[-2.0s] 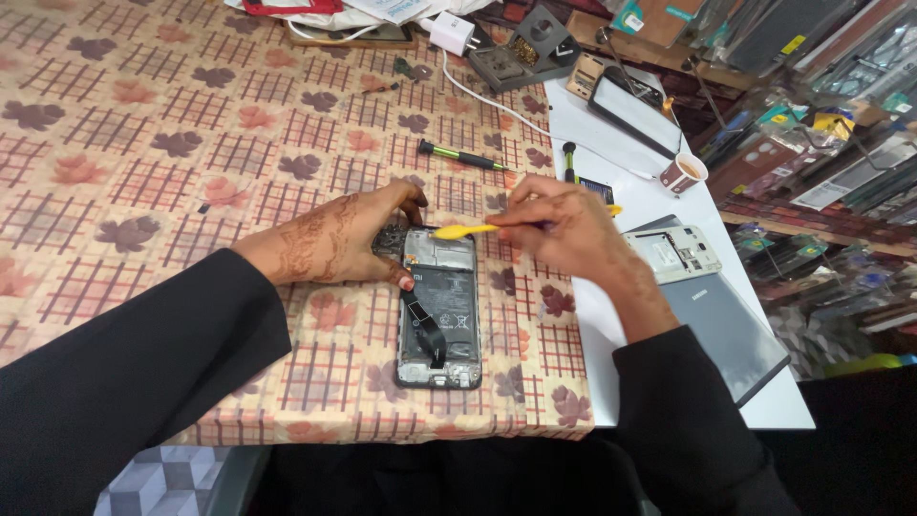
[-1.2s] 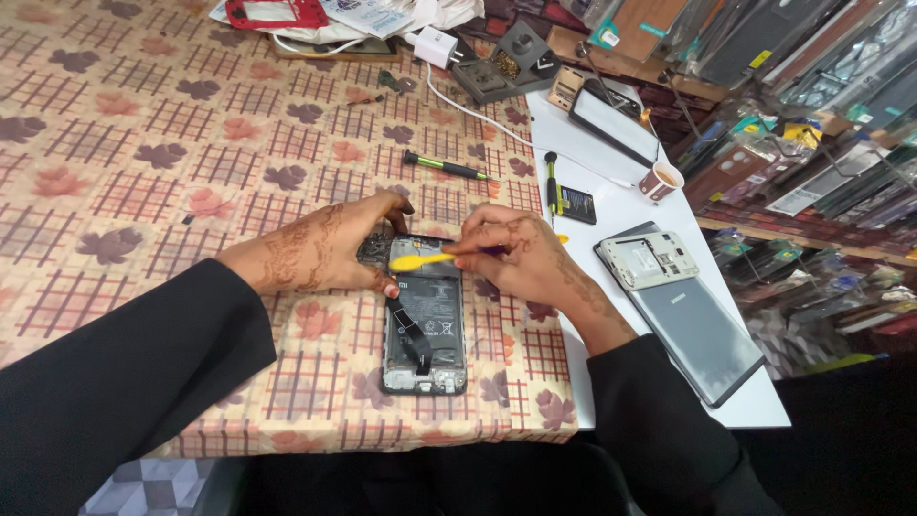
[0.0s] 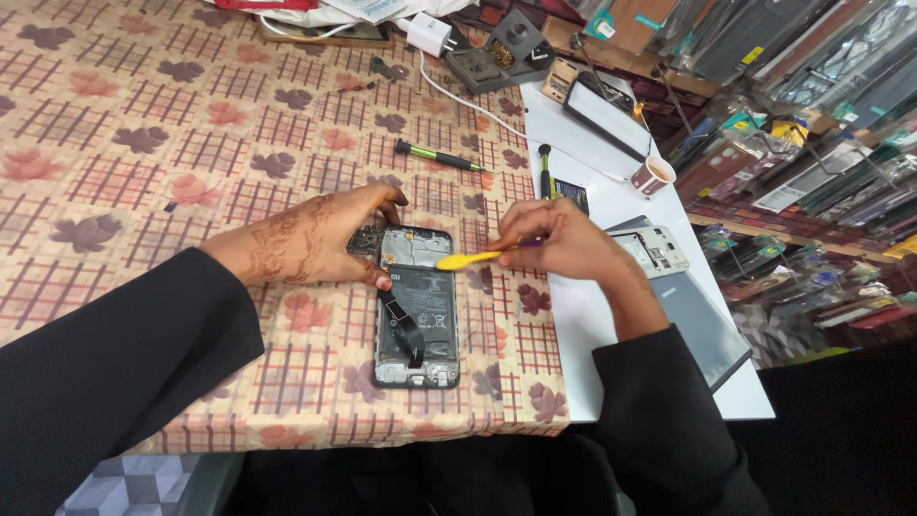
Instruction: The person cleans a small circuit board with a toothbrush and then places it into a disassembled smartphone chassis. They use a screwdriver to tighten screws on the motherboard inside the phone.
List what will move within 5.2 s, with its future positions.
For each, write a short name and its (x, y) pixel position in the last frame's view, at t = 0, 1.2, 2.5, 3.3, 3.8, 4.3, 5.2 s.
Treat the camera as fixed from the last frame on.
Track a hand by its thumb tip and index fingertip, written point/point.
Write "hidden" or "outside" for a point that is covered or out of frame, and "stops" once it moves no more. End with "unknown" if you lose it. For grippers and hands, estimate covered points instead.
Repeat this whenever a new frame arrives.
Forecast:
yellow and purple toothbrush: (521, 247) (496, 238) (525, 237) stops
small circuit board: (367, 239) (367, 239) (415, 228) (417, 239) (420, 242) stops
left hand: (383, 290)/(398, 205) (383, 289)/(398, 198) (385, 231)/(394, 138) (387, 223)/(392, 147) (385, 238)/(387, 204) (384, 248)/(392, 212) (382, 246)/(390, 221)
right hand: (499, 268)/(492, 254) (474, 251)/(465, 235) (447, 241)/(438, 199) (453, 241)/(456, 224) (453, 238)/(445, 221) (448, 248)/(444, 227) (454, 242)/(445, 228)

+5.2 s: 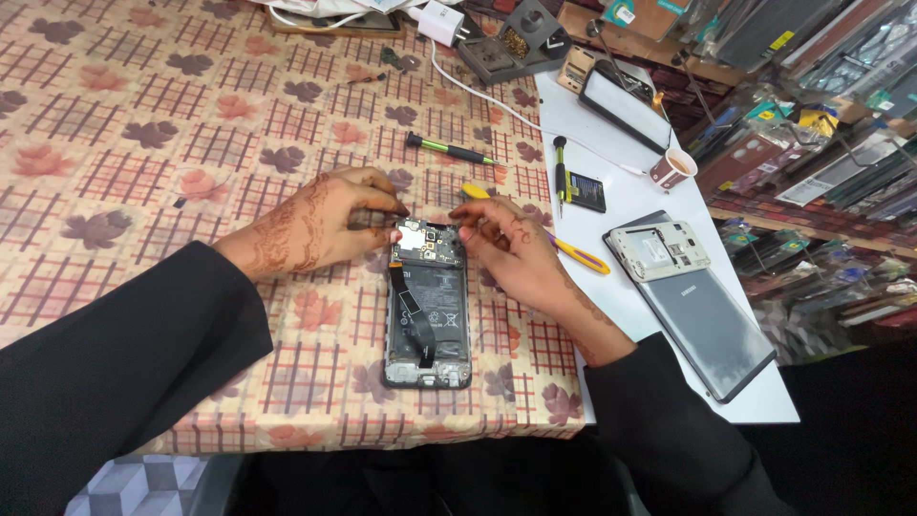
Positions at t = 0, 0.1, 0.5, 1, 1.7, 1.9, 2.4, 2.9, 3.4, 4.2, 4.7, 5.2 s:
small circuit board: (427, 242) (428, 242) (428, 241) (427, 243) (427, 243) (426, 242) (425, 243) (421, 226) (401, 234) (389, 256) (424, 245) (427, 250)
open smartphone chassis: (427, 305) (427, 305) (427, 305) (427, 305) (427, 305) (427, 305) (425, 304) (424, 296) (429, 293) (421, 303) (454, 267) (461, 276)
left hand: (391, 240)/(399, 214) (389, 229)/(399, 204) (359, 238)/(399, 237) (366, 227)/(411, 211) (376, 249)/(404, 214) (364, 247)/(392, 234) (386, 243)/(403, 208) (391, 224)/(412, 192) (382, 227)/(396, 202) (354, 244)/(367, 230) (392, 274)/(395, 265) (387, 277)/(405, 261)
right hand: (464, 236)/(455, 221) (472, 229)/(458, 214) (476, 218)/(473, 194) (470, 214)/(474, 212) (473, 222)/(470, 200) (450, 236)/(450, 238) (445, 383)/(425, 213) (453, 390)/(424, 225) (491, 390)/(437, 211) (438, 271)/(423, 259) (450, 274)/(449, 257) (451, 268)/(443, 256)

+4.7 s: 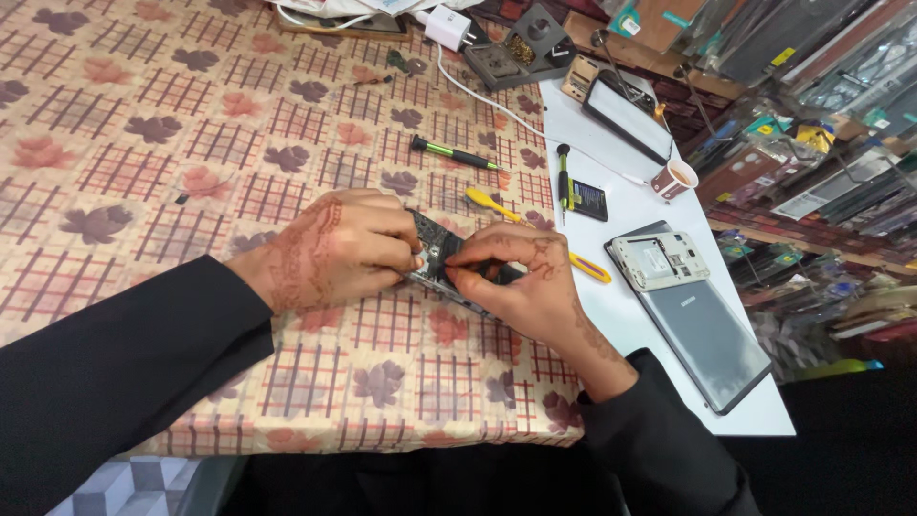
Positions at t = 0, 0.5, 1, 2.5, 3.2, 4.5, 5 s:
left hand: (399, 279)/(403, 269) (394, 282)/(413, 265) (400, 287)/(413, 271) (401, 302)/(418, 280) (397, 304)/(415, 282) (394, 301)/(419, 284) (390, 286)/(415, 272)
right hand: (457, 279)/(456, 262) (458, 273)/(450, 261) (453, 289)/(447, 272) (437, 324)/(435, 290) (434, 327)/(435, 291) (441, 320)/(440, 290) (437, 312)/(432, 279)

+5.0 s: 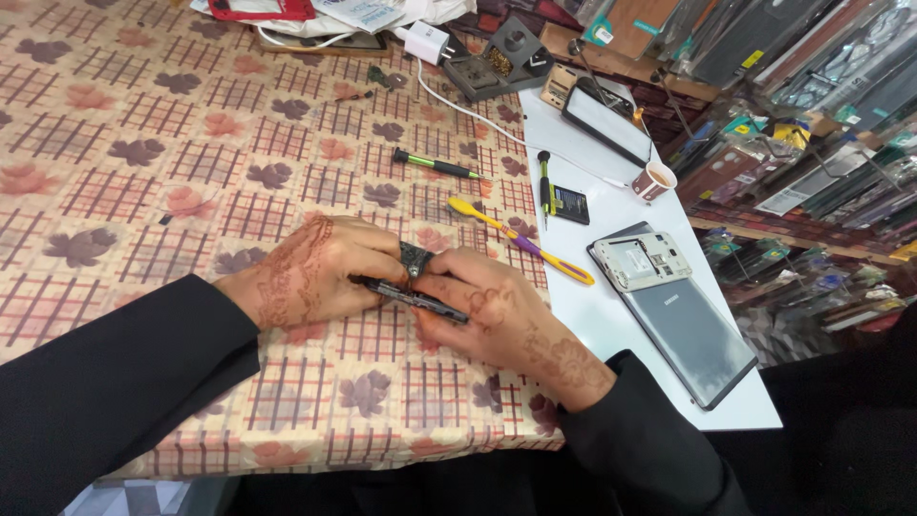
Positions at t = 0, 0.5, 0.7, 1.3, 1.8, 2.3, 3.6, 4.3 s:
left hand: (376, 297)/(399, 282) (382, 291)/(390, 273) (383, 291)/(390, 269) (381, 288)/(392, 266) (377, 289)/(387, 272) (375, 291)/(391, 270) (372, 300)/(383, 277) (362, 275)/(374, 249)
right hand: (421, 321)/(415, 289) (425, 317)/(415, 283) (431, 315)/(415, 278) (426, 318)/(419, 273) (421, 312)/(411, 283) (412, 305)/(412, 277) (415, 314)/(405, 291) (433, 251)/(438, 234)

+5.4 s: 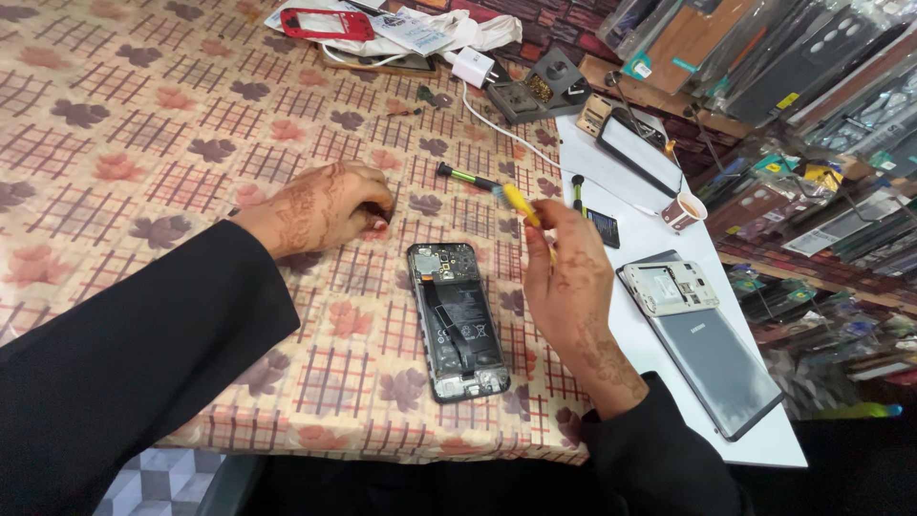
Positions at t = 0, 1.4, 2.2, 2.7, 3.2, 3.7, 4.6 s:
yellow and purple toothbrush: (552, 251) (552, 275) stops
green and black screwdriver: (477, 181) (472, 180) (456, 192) (489, 209) (483, 217) (482, 218) (471, 241)
left hand: (373, 224)/(381, 216) (366, 220)/(371, 208) (363, 212)/(364, 195) (375, 223)/(365, 198) (370, 221)/(378, 192) stops
right hand: (535, 229)/(542, 206) (458, 188)/(468, 174) (445, 201)/(455, 188) (480, 214)/(482, 205) (476, 223)/(478, 215) (473, 223)/(479, 211) (460, 256)/(464, 233)

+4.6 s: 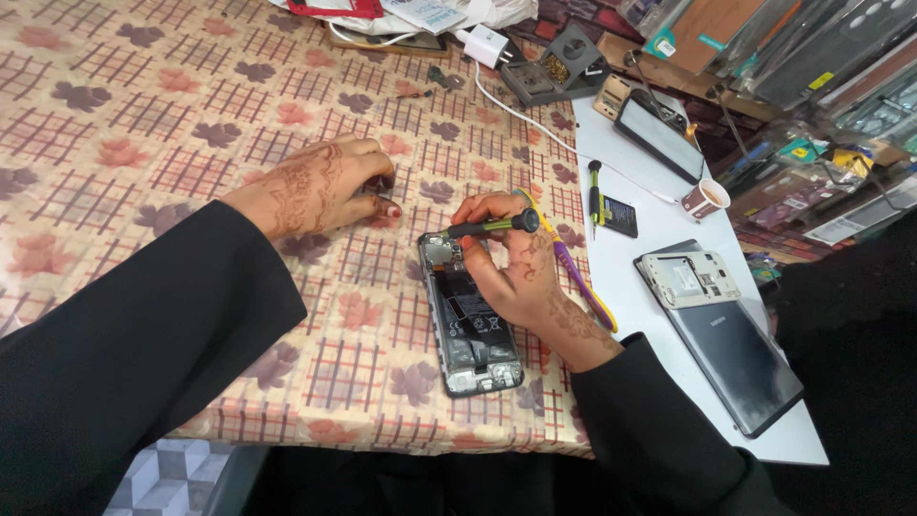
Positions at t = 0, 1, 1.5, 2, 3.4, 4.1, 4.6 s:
green and black screwdriver: (484, 226) (481, 222) (458, 186) (439, 191) (460, 201) (459, 204) (466, 209)
left hand: (385, 211)/(386, 177) (382, 211)/(385, 178) (426, 301)/(426, 216) (424, 300)/(419, 228) (417, 282)/(425, 229) (442, 315)/(458, 229) (428, 309)/(457, 226)
right hand: (472, 242)/(477, 218) (465, 238)/(470, 213) (443, 216)/(492, 127) (426, 218)/(461, 143) (443, 226)/(482, 165) (440, 220)/(470, 159) (442, 236)/(482, 163)

